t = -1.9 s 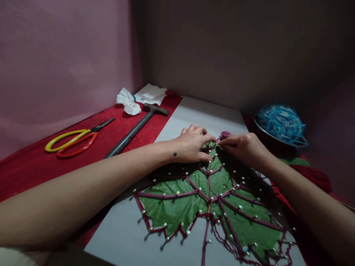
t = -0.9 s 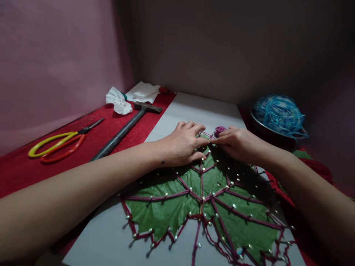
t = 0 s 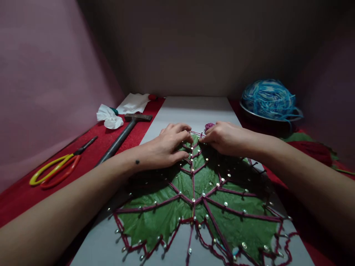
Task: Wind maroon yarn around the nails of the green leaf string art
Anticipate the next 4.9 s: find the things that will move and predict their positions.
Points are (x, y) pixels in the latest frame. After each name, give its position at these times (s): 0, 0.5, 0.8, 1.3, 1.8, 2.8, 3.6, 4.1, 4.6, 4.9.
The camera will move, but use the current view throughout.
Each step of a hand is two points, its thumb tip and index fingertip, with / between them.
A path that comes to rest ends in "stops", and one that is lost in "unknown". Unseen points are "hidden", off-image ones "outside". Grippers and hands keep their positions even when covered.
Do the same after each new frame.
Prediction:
maroon yarn: (208, 129) (209, 128) (209, 128) (207, 131) (206, 128) (193, 139) (190, 136) (193, 136) (202, 134) (206, 132)
left hand: (189, 154)/(193, 147) (190, 154)/(193, 152) (189, 155)/(193, 153) (190, 150)/(195, 146) (196, 155)/(202, 152) (191, 150)/(190, 155) (190, 147)/(187, 154) (189, 141)/(186, 149) (188, 143)/(188, 146) (188, 146)/(190, 148)
right hand: (209, 142)/(203, 149) (211, 142)/(207, 149) (213, 144)/(207, 149) (210, 146)/(204, 151) (206, 146)/(205, 152) (198, 144)/(196, 149) (197, 143)/(192, 148) (201, 142)/(197, 147) unknown

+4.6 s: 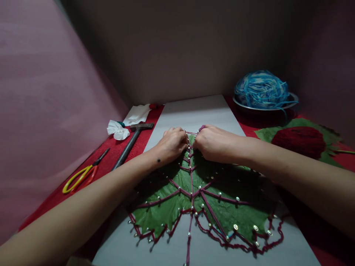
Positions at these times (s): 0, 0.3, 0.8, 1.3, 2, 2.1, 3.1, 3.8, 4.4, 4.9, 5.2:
maroon yarn: (197, 133) (200, 131) (200, 131) (201, 129) (203, 128) (202, 128) (188, 141) (190, 141) (191, 145) (191, 144) (195, 143)
left hand: (186, 144)/(186, 146) (185, 146)/(188, 148) (187, 144)/(188, 148) (190, 144)/(189, 149) (187, 143)/(188, 145) (185, 142)/(187, 144) (188, 145)/(186, 151) (189, 143)/(187, 149) (190, 149)/(188, 156) (188, 145)/(187, 149) (188, 145)/(186, 149)

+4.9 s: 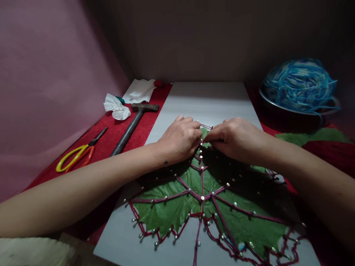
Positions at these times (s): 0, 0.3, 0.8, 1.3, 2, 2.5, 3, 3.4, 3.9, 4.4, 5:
maroon yarn: (204, 140) (209, 139) (211, 138) (213, 136) (210, 137) (202, 134) (192, 132) (194, 128) (197, 131) (197, 129) (202, 125)
left hand: (200, 140)/(197, 144) (200, 140)/(196, 144) (203, 143)/(200, 144) (205, 143)/(202, 148) (210, 149)/(204, 154) (191, 141)/(190, 149) (186, 136)/(187, 144) (186, 135)/(186, 141) (191, 136)/(192, 138) (195, 137)/(193, 143) (188, 136)/(185, 141)
right hand: (213, 141)/(207, 150) (222, 145)/(221, 155) (226, 146)/(221, 154) (227, 147)/(221, 156) (222, 144)/(216, 151) (210, 136)/(204, 141) (200, 129)/(193, 132) (206, 129)/(196, 134) (208, 136)/(203, 141) (206, 142)/(202, 146) (207, 120)/(202, 125)

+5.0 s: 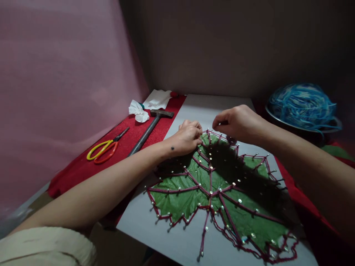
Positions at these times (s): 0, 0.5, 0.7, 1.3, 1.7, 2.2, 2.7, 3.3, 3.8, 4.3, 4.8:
maroon yarn: (213, 131) (207, 128) (206, 127) (200, 129) (202, 132) (203, 132) (204, 134) (197, 129) (199, 129) (202, 130) (203, 133)
left hand: (199, 140)/(197, 144) (193, 132)/(195, 138) (192, 131)/(194, 134) (193, 134)/(193, 135) (193, 136)/(194, 137) (196, 134)/(198, 135) (196, 133)/(201, 137) (194, 132)/(193, 134) (193, 130)/(193, 133) (198, 132)/(198, 134) (193, 132)/(198, 133)
right hand: (218, 127)/(213, 131) (216, 125)/(209, 127) (211, 126)/(206, 127) (207, 126)/(201, 129) (215, 137)/(208, 142) (215, 137)/(209, 143) (213, 136)/(205, 139) (201, 126)/(197, 129) (205, 127)/(199, 129) (209, 131)/(200, 133) (210, 136)/(203, 137)

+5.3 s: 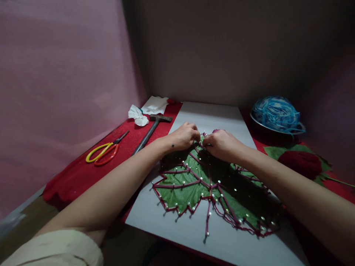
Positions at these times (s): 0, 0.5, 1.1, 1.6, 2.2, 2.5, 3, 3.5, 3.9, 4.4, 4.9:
maroon yarn: (213, 133) (207, 139) (199, 138) (217, 134) (217, 135) (218, 135) (218, 135) (216, 135) (216, 134) (218, 137) (218, 137)
left hand: (193, 139)/(199, 143) (190, 140)/(200, 146) (194, 145)/(196, 147) (192, 145)/(201, 146) (194, 146)/(198, 148) (193, 146)/(198, 148) (197, 146)/(205, 149) (196, 149)/(207, 152) (195, 150)/(208, 152) (191, 149)/(209, 151) (196, 150)/(209, 154)
right hand: (209, 146)/(205, 150) (210, 141)/(206, 143) (200, 138)/(201, 138) (209, 150)/(207, 154) (214, 149)/(207, 152) (216, 151)/(210, 154) (214, 151)/(211, 154) (217, 148)/(214, 151) (212, 144)/(211, 148) (217, 156)/(214, 161) (218, 157)/(216, 162)

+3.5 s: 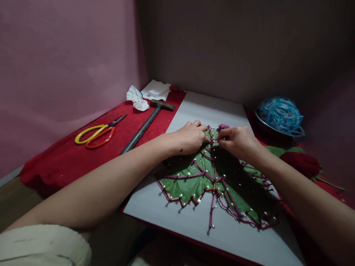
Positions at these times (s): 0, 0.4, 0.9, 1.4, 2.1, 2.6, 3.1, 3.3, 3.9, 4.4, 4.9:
maroon yarn: (223, 129) (222, 127) (224, 131) (225, 131) (231, 129) (261, 139) stops
right hand: (222, 142)/(218, 145) (217, 138)/(215, 142) (221, 150)/(216, 155) (222, 152)/(219, 156) (244, 131)/(238, 130) (287, 125)/(282, 122) (225, 145)/(219, 145) (224, 145)/(219, 147) (225, 140)/(223, 142) (223, 148)/(216, 151) (225, 153)/(216, 152)

